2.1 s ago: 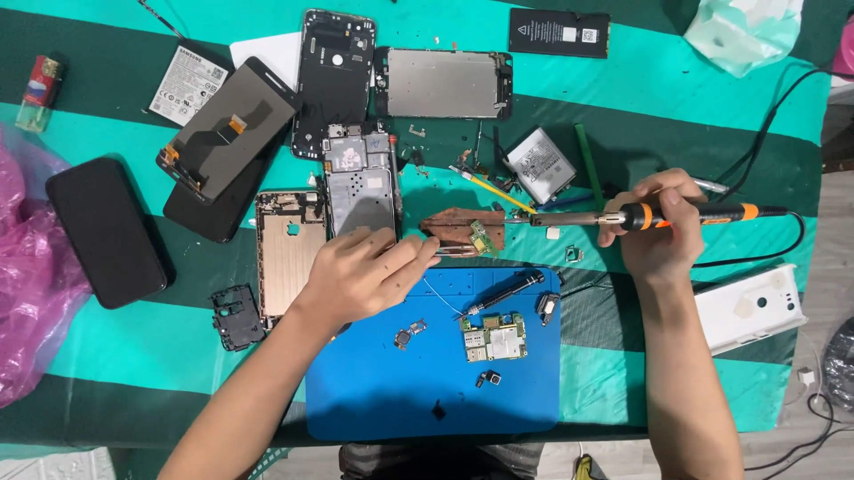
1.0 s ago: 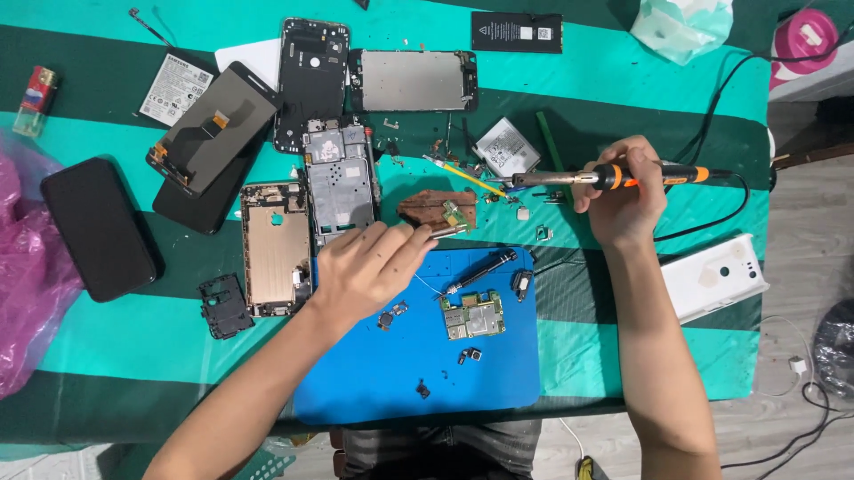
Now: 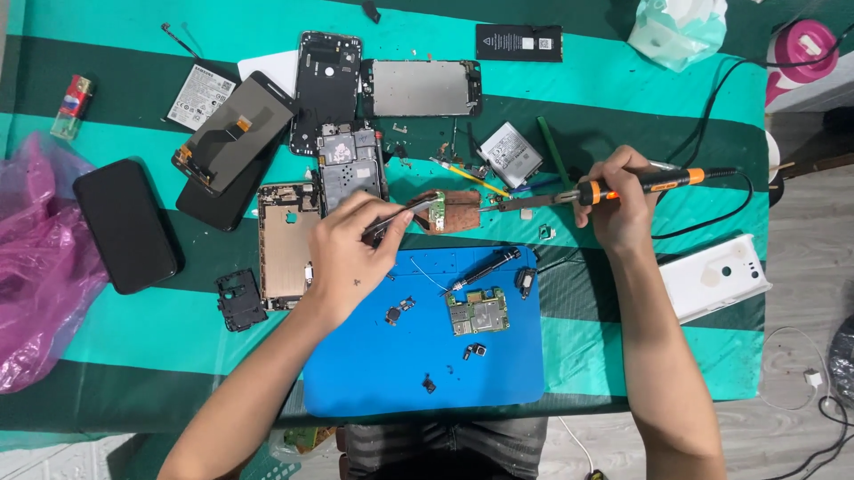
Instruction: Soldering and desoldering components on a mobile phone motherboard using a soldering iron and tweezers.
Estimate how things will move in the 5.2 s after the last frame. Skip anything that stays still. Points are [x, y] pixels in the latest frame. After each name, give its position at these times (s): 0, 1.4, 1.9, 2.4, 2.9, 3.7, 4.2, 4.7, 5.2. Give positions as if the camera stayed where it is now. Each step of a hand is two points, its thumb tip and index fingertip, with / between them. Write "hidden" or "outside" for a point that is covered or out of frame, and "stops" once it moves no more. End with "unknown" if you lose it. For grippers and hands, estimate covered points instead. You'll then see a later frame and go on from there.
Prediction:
metal tweezers: [396, 213] [391, 217] [396, 237] [420, 224] [433, 233] stops
left hand: [401, 208]/[404, 212] [387, 222]/[388, 211] [399, 237]/[399, 217] [415, 230]/[417, 227] [428, 246]/[429, 244] [418, 243]/[423, 240] stops
right hand: [607, 163]/[593, 179] [591, 159]/[581, 174] [578, 178]/[569, 185] [581, 188]/[578, 189] [582, 187]/[579, 190] [593, 172]/[586, 183] [589, 175]/[585, 188] [590, 174]/[583, 186] [586, 190]/[579, 183]

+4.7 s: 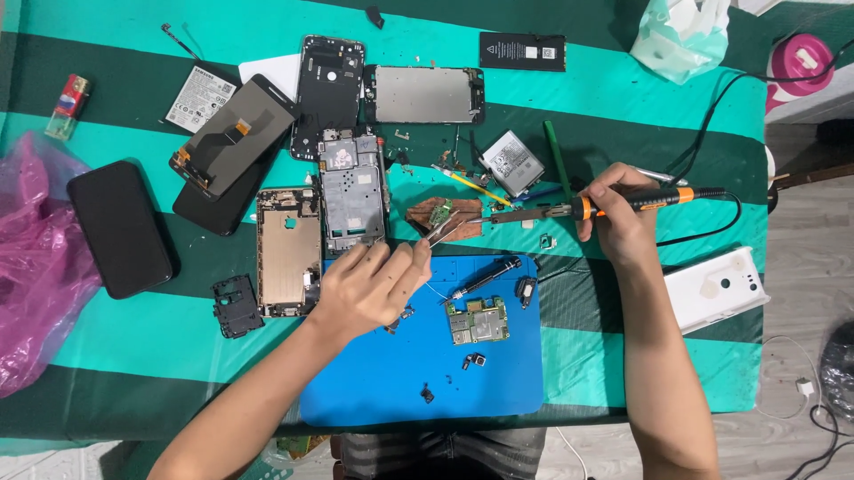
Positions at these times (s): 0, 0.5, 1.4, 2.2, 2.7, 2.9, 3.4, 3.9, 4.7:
black and orange soldering iron: [590, 207] [588, 203] [580, 191] stops
metal tweezers: [428, 240] [430, 240] [431, 240] [429, 243] [429, 242] [429, 242] [426, 242] [399, 220] [389, 245]
left hand: [418, 253]/[423, 250] [422, 256]/[423, 249] [423, 256]/[423, 248] [422, 255]/[420, 250] [424, 258]/[420, 250] [423, 258]/[421, 251] [421, 251]/[417, 247] [390, 233]/[370, 231] [388, 249]/[366, 248]
right hand: [591, 185]/[584, 196] [586, 200]/[580, 193] [582, 174]/[574, 181] [583, 172]/[576, 182] [582, 172]/[575, 182] stops

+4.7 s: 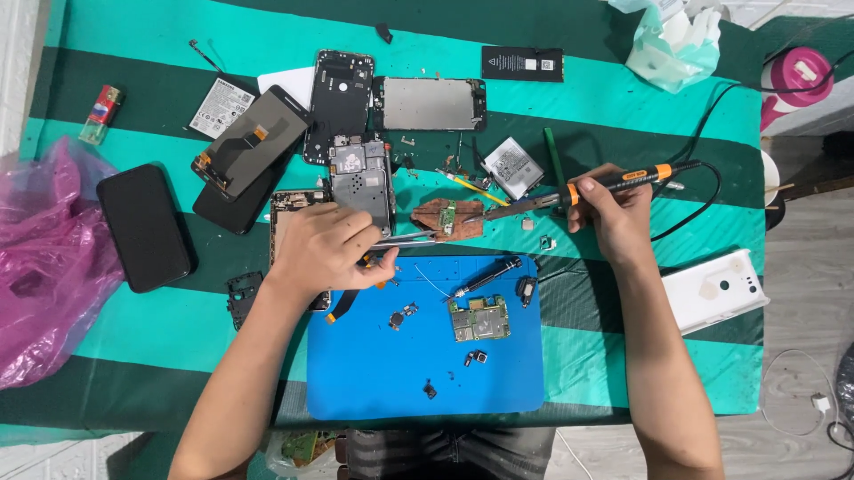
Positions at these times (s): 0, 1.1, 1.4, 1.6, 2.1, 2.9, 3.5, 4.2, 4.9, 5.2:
black and orange soldering iron: [578, 193] [573, 195] [564, 202] [580, 193] [606, 178] [603, 175] [601, 176] [600, 178] [609, 191] [588, 214]
metal tweezers: [394, 241] [431, 252] [430, 252] [429, 254] [413, 205] [410, 208] [408, 216] [403, 215] [397, 216] [410, 219]
left hand: [393, 245]/[372, 244] [425, 256]/[414, 255] [426, 256]/[415, 255] [427, 257]/[416, 255] [395, 212]/[403, 195] [398, 214]/[400, 199] [402, 216]/[400, 209] [395, 213]/[395, 208] [391, 217]/[385, 208] [405, 226]/[403, 210]
right hand: [579, 177]/[568, 182] [576, 183]/[568, 181] [566, 196]/[562, 187] [588, 186]/[580, 178] [622, 170]/[607, 167] [616, 164]/[605, 162] [613, 163]/[603, 161] [614, 165]/[602, 164] [617, 174]/[610, 182] [591, 185]/[590, 203]

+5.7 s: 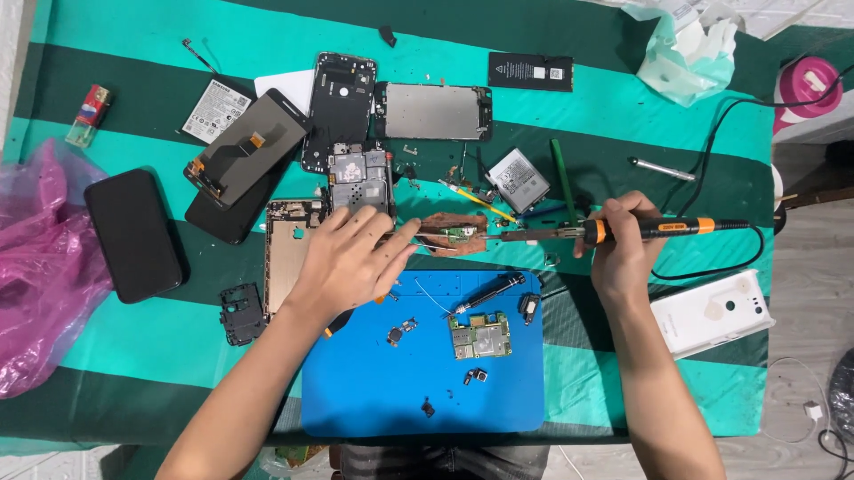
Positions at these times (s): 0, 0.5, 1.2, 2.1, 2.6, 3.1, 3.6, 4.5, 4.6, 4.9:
black and orange soldering iron: [600, 231] [589, 241] [586, 241] [590, 240] [590, 242] [592, 242] [606, 230] [608, 230] [607, 233] [602, 235]
right hand: [611, 202]/[604, 221] [596, 211]/[589, 229] [588, 214]/[583, 229] [590, 213]/[587, 228] [589, 214]/[586, 230] [590, 214]/[588, 229] [615, 202]/[605, 217] [617, 203]/[609, 219] [614, 206]/[605, 222] [608, 208]/[601, 225]

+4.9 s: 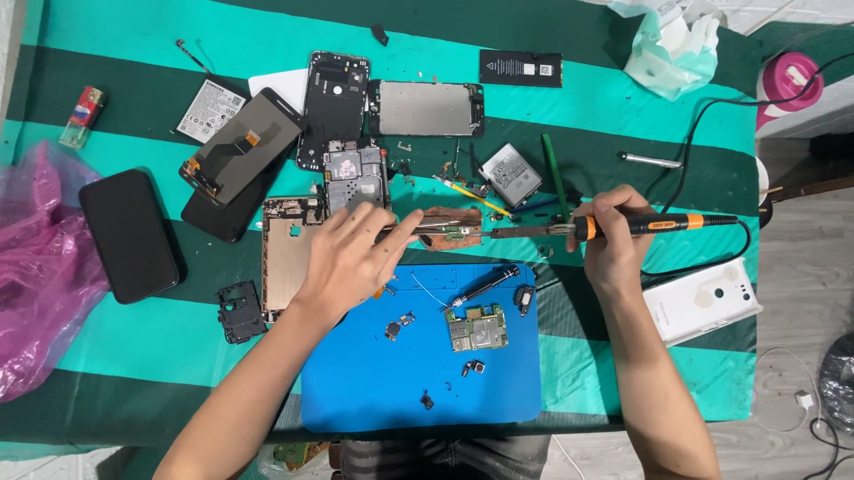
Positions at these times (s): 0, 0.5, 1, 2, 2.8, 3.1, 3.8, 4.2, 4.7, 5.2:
black and orange soldering iron: [594, 227] [581, 235] [580, 238] [584, 228] [590, 226] [594, 222] [593, 224] [594, 224] [593, 224] [599, 219]
right hand: [599, 201]/[592, 217] [583, 208]/[578, 224] [582, 210]/[579, 227] [584, 200]/[578, 215] [591, 199]/[584, 216] [595, 197]/[587, 212] [596, 197]/[588, 210] [595, 197]/[588, 209] [597, 196]/[589, 209] [602, 195]/[597, 211]

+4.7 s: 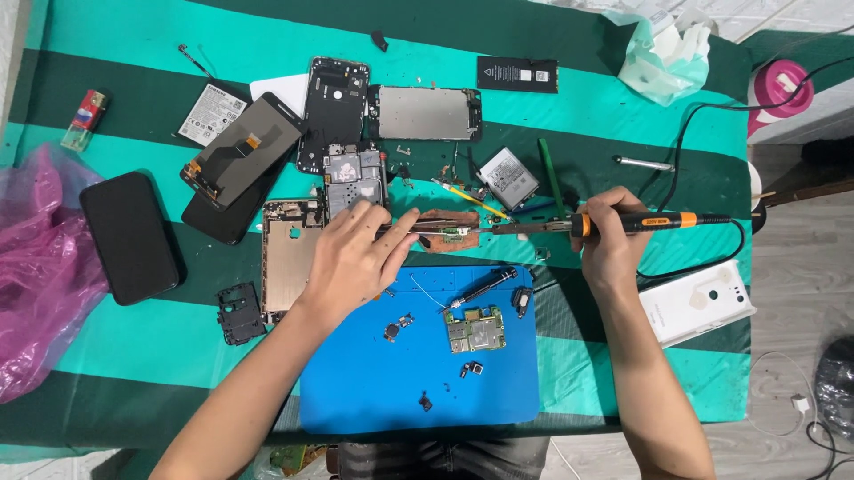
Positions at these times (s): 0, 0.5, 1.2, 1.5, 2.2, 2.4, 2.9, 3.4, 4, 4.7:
black and orange soldering iron: [590, 224] [596, 220] [611, 213] [614, 212] [616, 211] [616, 211] [617, 209] [618, 207] [627, 204] [626, 206]
metal tweezers: [416, 227] [415, 225] [417, 226] [416, 226] [391, 200] [385, 199] [373, 194] [363, 193] [452, 296] [448, 300]
small green circuit board: [454, 232] [453, 231] [453, 227] [453, 226] [423, 189] [418, 188] [407, 185] [424, 194] stops
left hand: [410, 232]/[417, 215] [410, 232]/[417, 215] [414, 239]/[418, 217] [410, 235]/[413, 221] [377, 206]/[377, 205] [370, 200]/[371, 202] [365, 197]/[366, 198] [365, 200]/[364, 191] [454, 297]/[447, 285] [450, 301]/[432, 295]
right hand: [593, 197]/[585, 210] [598, 196]/[593, 212] [620, 189]/[614, 203] [622, 189]/[617, 202] [625, 187]/[620, 201] [625, 187]/[620, 202] [627, 185]/[621, 199] [629, 183]/[624, 198] [638, 181]/[634, 198] [639, 180]/[632, 194]

